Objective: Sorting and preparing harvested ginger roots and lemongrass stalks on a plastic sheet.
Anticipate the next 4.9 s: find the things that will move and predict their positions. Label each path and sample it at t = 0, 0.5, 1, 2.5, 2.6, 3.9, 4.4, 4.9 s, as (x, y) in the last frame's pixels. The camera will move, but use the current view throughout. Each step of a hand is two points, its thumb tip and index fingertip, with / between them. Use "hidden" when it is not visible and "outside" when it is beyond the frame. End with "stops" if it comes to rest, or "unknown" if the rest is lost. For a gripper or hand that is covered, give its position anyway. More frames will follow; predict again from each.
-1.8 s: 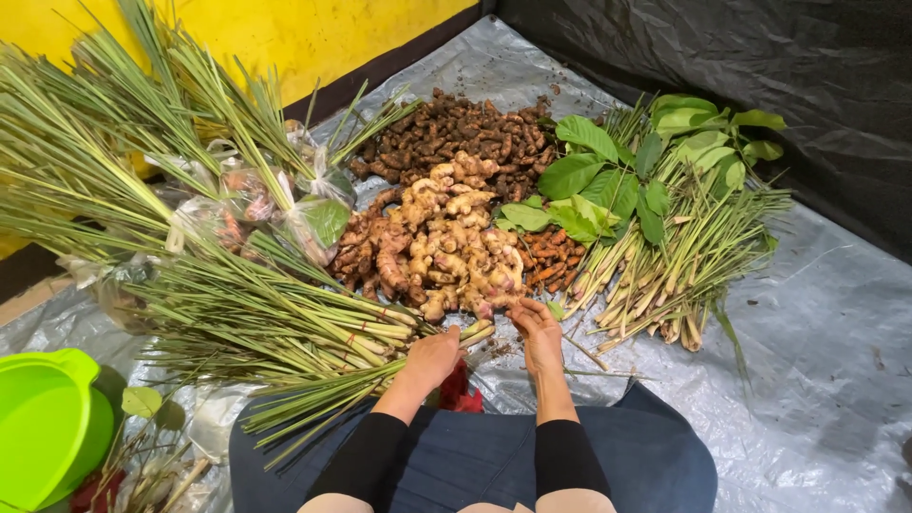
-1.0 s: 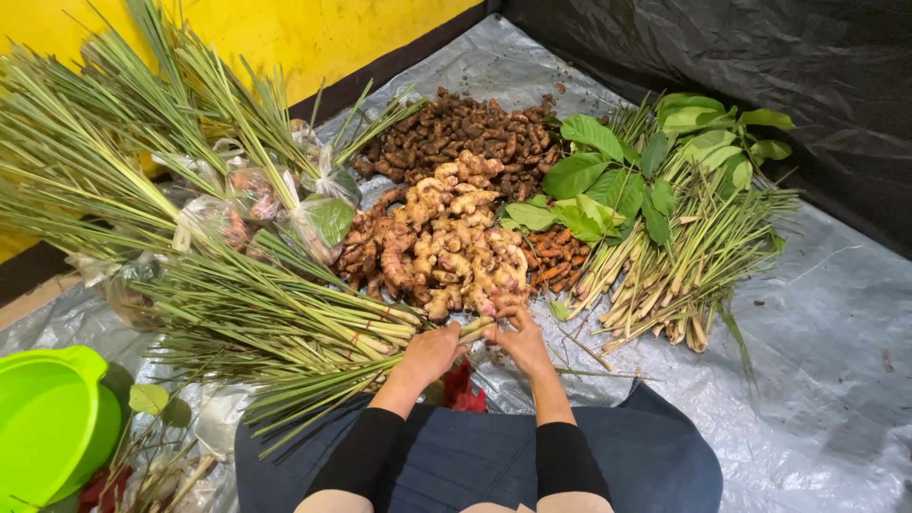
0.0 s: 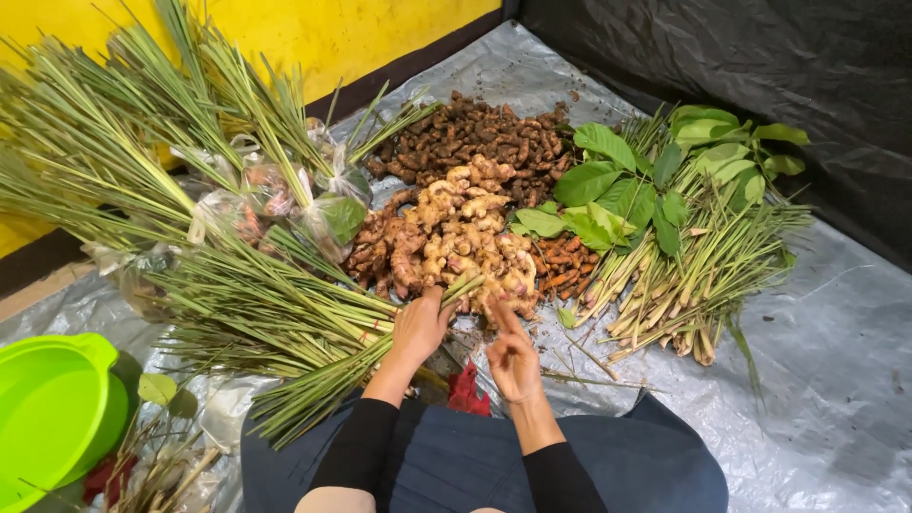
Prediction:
tied lemongrass bundle: (363, 362) (370, 364) (344, 313) (309, 293) (303, 291) stops
left hand: (450, 307)/(440, 308) (471, 348)/(463, 338) (451, 363)/(453, 355) (369, 337)/(357, 332) (355, 333)/(332, 335) (363, 338)/(346, 339) (364, 337)/(346, 342) (358, 337)/(335, 338)
right hand: (502, 338)/(499, 299) (514, 325)/(502, 311) (476, 366)/(464, 350) (434, 351)/(430, 337) (419, 338)/(420, 325) (434, 372)/(427, 369) (420, 354)/(421, 353) (468, 385)/(466, 376)

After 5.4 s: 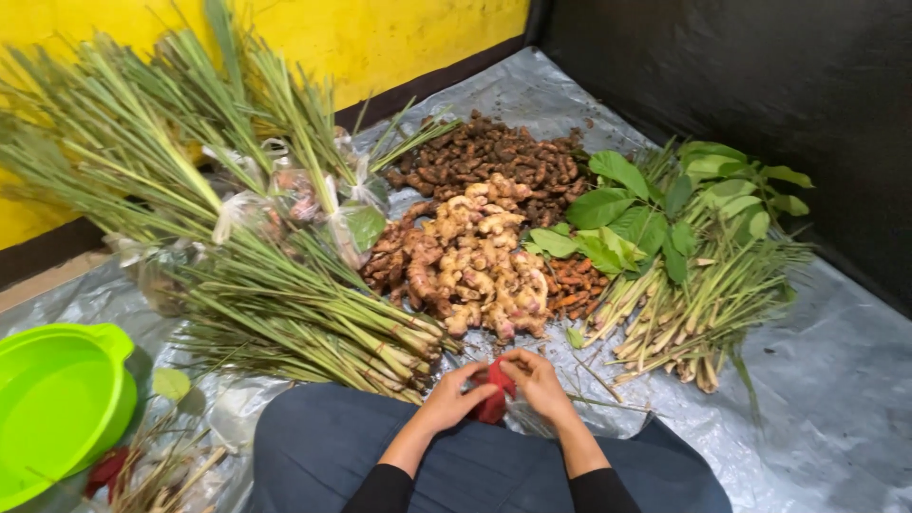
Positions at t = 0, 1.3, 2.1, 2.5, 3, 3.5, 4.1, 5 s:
red cloth: (493, 390) (558, 365) (569, 342) (567, 319) (563, 297) (582, 272) (580, 317) (543, 375)
knobby pale ginger root: (502, 191) (502, 191) (502, 191) (502, 191) (507, 194) (524, 194) (507, 337) (508, 355)
left hand: (491, 391)/(489, 367) (496, 369)/(501, 366) (487, 312)/(493, 316) (500, 223)/(500, 210) (497, 192)/(501, 169) (523, 199)/(514, 194) (515, 347)/(503, 340) (502, 374)/(491, 358)
right hand: (505, 368)/(498, 364) (542, 346)/(548, 335) (558, 338)/(548, 327) (553, 339)/(547, 325) (545, 341)/(538, 327) (565, 326)/(547, 311) (532, 344)/(539, 323) (540, 348)/(533, 339)

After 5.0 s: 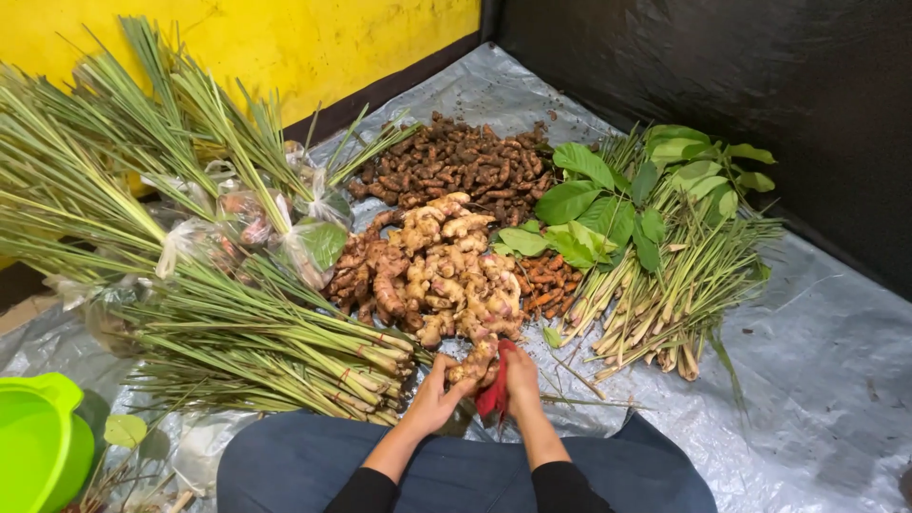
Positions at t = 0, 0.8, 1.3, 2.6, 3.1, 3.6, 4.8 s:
red cloth: (494, 385) (477, 353) (483, 360) (502, 367) (482, 374) (503, 378) (474, 374)
knobby pale ginger root: (473, 363) (454, 373) (456, 373) (472, 372) (450, 353) (466, 361) (450, 346)
left hand: (468, 383)/(457, 368) (461, 380)/(452, 369) (458, 386)/(451, 368) (461, 381)/(457, 370) (457, 371)/(443, 358) (459, 377)/(449, 369) (442, 361)/(441, 363)
right hand: (508, 353)/(502, 343) (478, 350)/(479, 341) (477, 355)/(482, 337) (500, 342)/(494, 349) (471, 358)/(476, 344) (519, 344)/(504, 354) (480, 352)/(476, 359)

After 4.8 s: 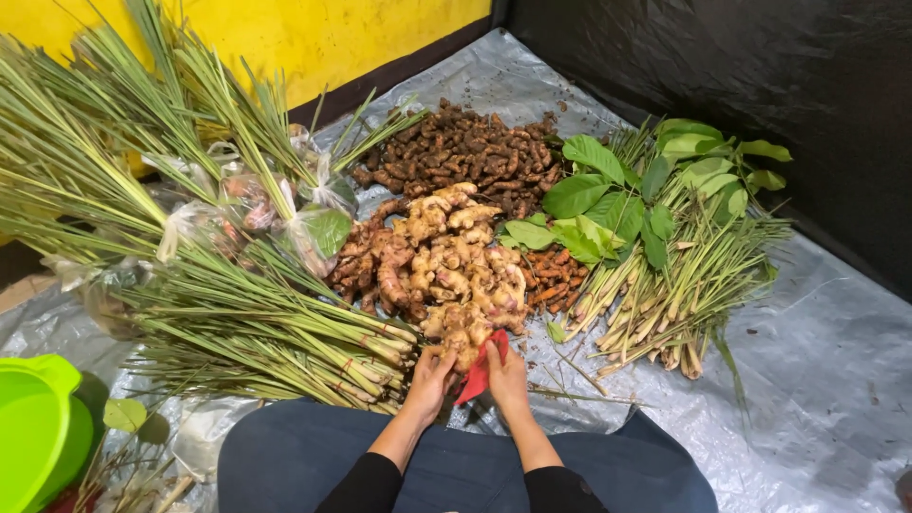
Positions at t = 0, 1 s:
knobby pale ginger root: (459, 339) (450, 357)
left hand: (450, 354)/(449, 356) (435, 343)/(456, 348)
right hand: (489, 346)/(483, 352) (473, 357)/(474, 332)

